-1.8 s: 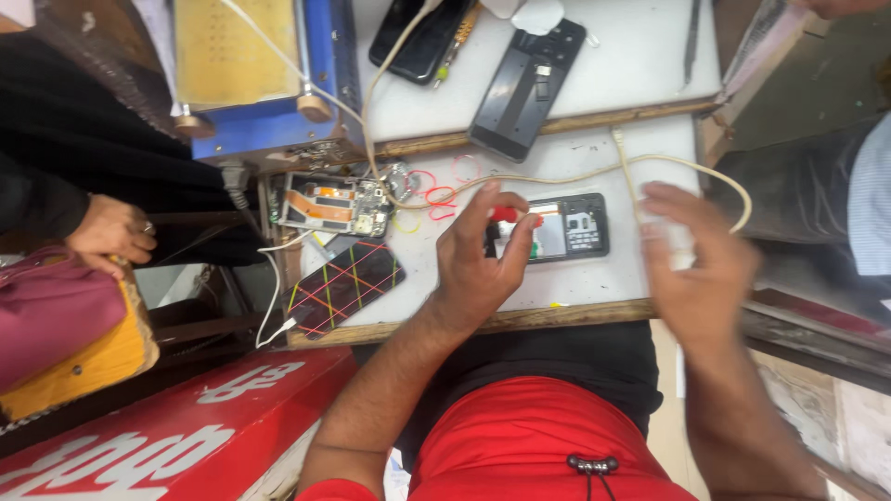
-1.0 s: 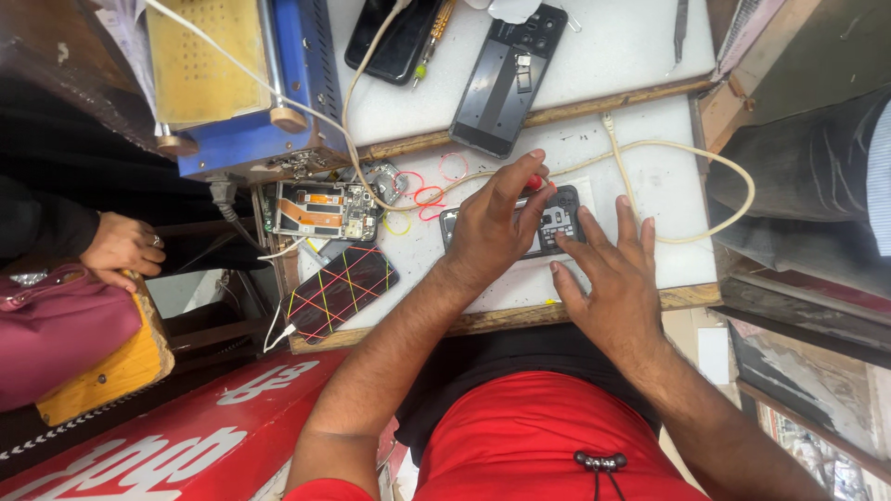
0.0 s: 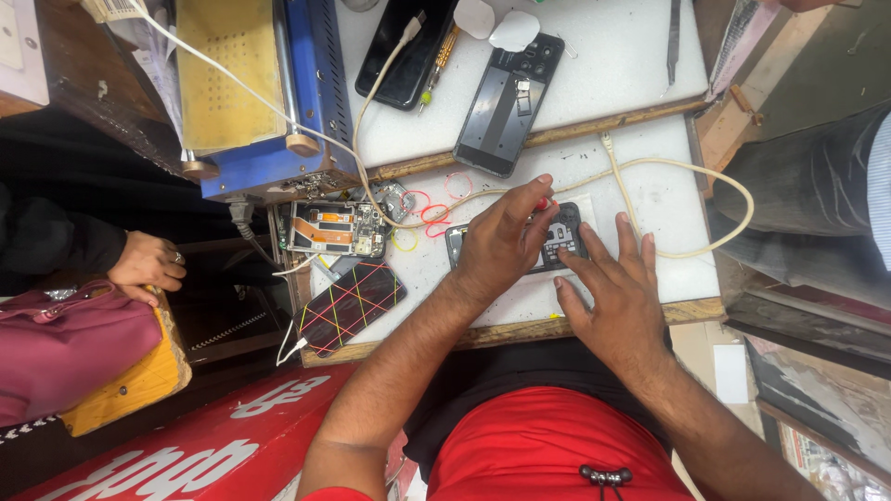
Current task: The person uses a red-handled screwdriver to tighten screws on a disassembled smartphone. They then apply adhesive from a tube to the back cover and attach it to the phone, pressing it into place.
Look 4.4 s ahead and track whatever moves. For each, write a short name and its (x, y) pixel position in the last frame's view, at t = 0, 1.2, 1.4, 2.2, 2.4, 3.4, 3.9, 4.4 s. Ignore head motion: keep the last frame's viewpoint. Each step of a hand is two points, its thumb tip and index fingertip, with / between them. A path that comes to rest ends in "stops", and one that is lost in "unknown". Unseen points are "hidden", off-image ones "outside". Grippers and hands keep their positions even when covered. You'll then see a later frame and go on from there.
red-handled screwdriver: (543, 206) hidden hidden (574, 203) (561, 204) hidden hidden (540, 223)
left hand: (555, 213)/(543, 178) (571, 210)/(596, 173) (568, 211)/(594, 176) (569, 213)/(618, 197) (564, 220)/(607, 195) (565, 210)/(582, 173) (569, 214)/(594, 178) (554, 227)/(528, 174)
right hand: (559, 286)/(562, 256) (608, 238)/(601, 220) (625, 163)/(621, 148) (511, 53)/(515, 54) (512, 56)/(516, 53) (509, 23)/(528, 9) (611, 230)/(610, 227) (580, 257)/(588, 250)

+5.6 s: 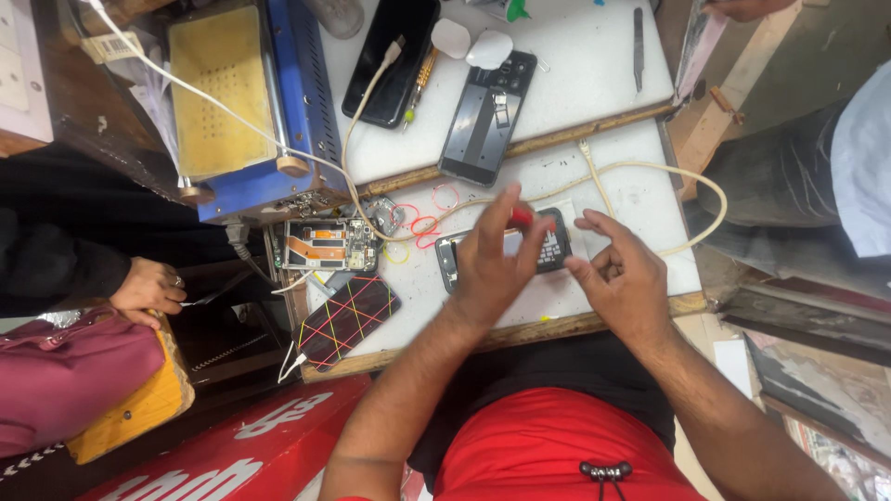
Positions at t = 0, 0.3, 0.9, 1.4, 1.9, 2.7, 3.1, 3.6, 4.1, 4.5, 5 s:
red-handled screwdriver: (523, 218) (545, 201) (540, 203) (545, 208) (540, 208) (544, 209) (545, 213) (547, 213) hidden hidden hidden
left hand: (554, 222)/(514, 186) (564, 209)/(546, 167) (560, 209)/(538, 170) (563, 216)/(545, 175) (562, 216)/(539, 177) (564, 219)/(544, 180) (564, 220)/(546, 183) (566, 220)/(549, 183) (564, 222)/(573, 192) (569, 227)/(602, 197) (571, 233)/(603, 198)
right hand: (568, 261)/(588, 217) (581, 249)/(594, 212) stops

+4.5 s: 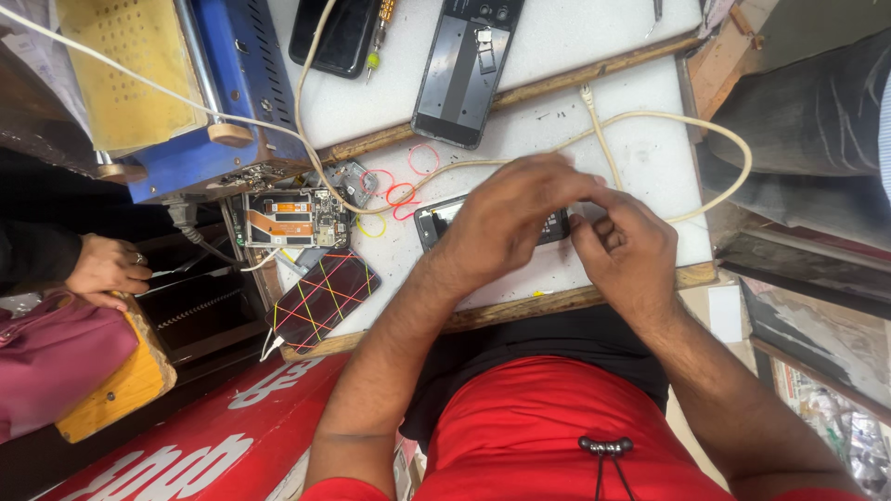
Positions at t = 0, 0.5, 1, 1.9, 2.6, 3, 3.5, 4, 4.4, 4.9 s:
red-handled screwdriver: hidden hidden hidden hidden hidden (480, 209) (377, 299) (404, 286) (399, 278) (451, 288)
left hand: (560, 200)/(597, 167) (562, 206)/(598, 169) (579, 208)/(602, 164) (573, 203)/(590, 160) (577, 208)/(609, 167) (498, 206)/(460, 194) (395, 289)/(329, 273) (409, 278)/(351, 247) (413, 279)/(351, 243) (474, 287)/(400, 261)
right hand: (576, 218)/(584, 190) (576, 223)/(579, 202) (574, 224)/(577, 211) (570, 223)/(570, 203) (574, 223)/(574, 204) (581, 193)/(580, 176) (457, 88)/(461, 76) (481, 58)/(501, 58) (534, 240)/(527, 234) (518, 268)/(521, 262)

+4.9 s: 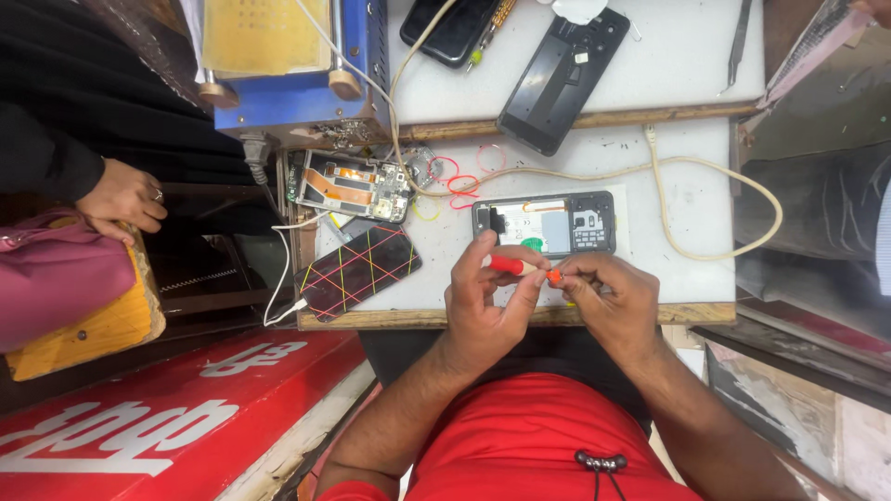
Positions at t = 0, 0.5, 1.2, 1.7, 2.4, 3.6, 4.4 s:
red-handled screwdriver: (523, 270) (521, 281) (546, 281) (598, 185) (599, 184) hidden hidden
left hand: (537, 277)/(489, 231) (537, 286)/(492, 251) (564, 284)/(534, 260) (614, 190)/(622, 140) (617, 190)/(625, 143) (619, 197)/(683, 164) (631, 204)/(677, 173)
right hand: (563, 273)/(567, 268) (557, 283)/(564, 274) (559, 296)/(575, 259) (585, 274)/(585, 262) (591, 272)/(591, 259) stops

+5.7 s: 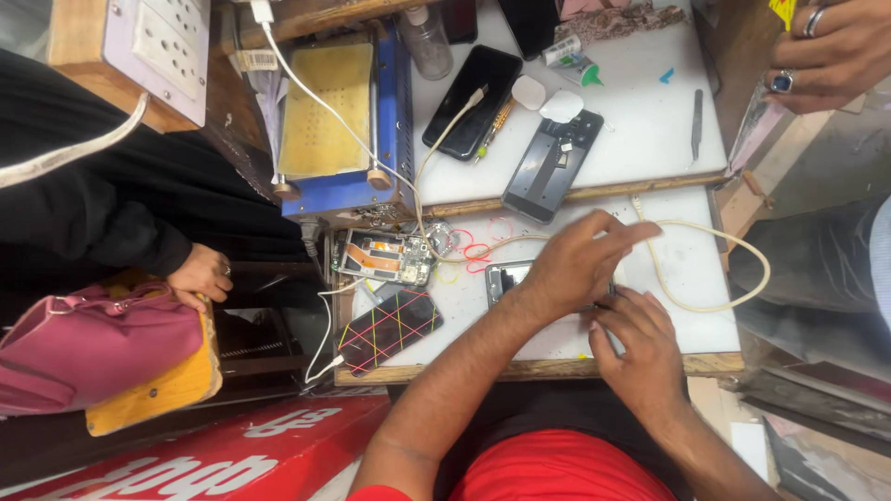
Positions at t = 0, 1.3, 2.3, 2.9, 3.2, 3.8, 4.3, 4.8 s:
backless smartphone with Crown LCD screen: (522, 283) (522, 283) (549, 295) (556, 293) (552, 291) stops
SIM card tray: (562, 159) (562, 159) (562, 159) (562, 159) (562, 159) (568, 167) (573, 173) (599, 172)
left hand: (627, 253)/(658, 225) (428, 278)/(436, 299) (544, 336)/(551, 279) (539, 291)/(539, 269) (547, 268)/(532, 262) (565, 162)/(560, 155) (567, 170)/(570, 157) (552, 162)/(557, 157)
right hand: (597, 327)/(597, 315) (602, 330)/(599, 316) (629, 308)/(636, 273) (653, 305)/(666, 268) (650, 303)/(660, 270) (634, 296)/(630, 276) (581, 175)/(579, 175) (610, 180)/(606, 176)

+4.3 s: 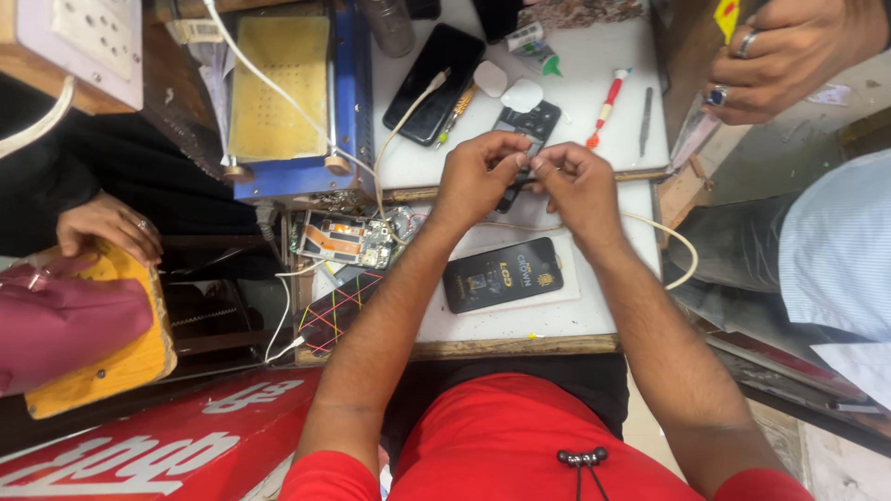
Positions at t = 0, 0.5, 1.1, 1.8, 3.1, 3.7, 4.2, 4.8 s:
backless smartphone with Crown LCD screen: (503, 274) (503, 274) (503, 274) (503, 274) (496, 285) (505, 280) (542, 279) (552, 294)
SIM card tray: (528, 163) (554, 162) (553, 165) (531, 238) hidden hidden hidden hidden
small white SIM card: hidden hidden hidden (498, 234) (475, 269) hidden hidden hidden
left hand: (522, 158)/(525, 144) (508, 148)/(513, 143) (520, 144)/(525, 132) (501, 233)/(512, 221) (471, 268)/(472, 263) (493, 284)/(495, 280) (514, 301)/(515, 294) (505, 293)/(524, 275)
right hand: (536, 163)/(533, 163) (563, 168)/(560, 165) (561, 172)/(560, 165) (543, 252)/(539, 225) (522, 304)/(512, 258) (528, 310)/(525, 242) (559, 294)/(574, 254) (542, 296)/(544, 274)

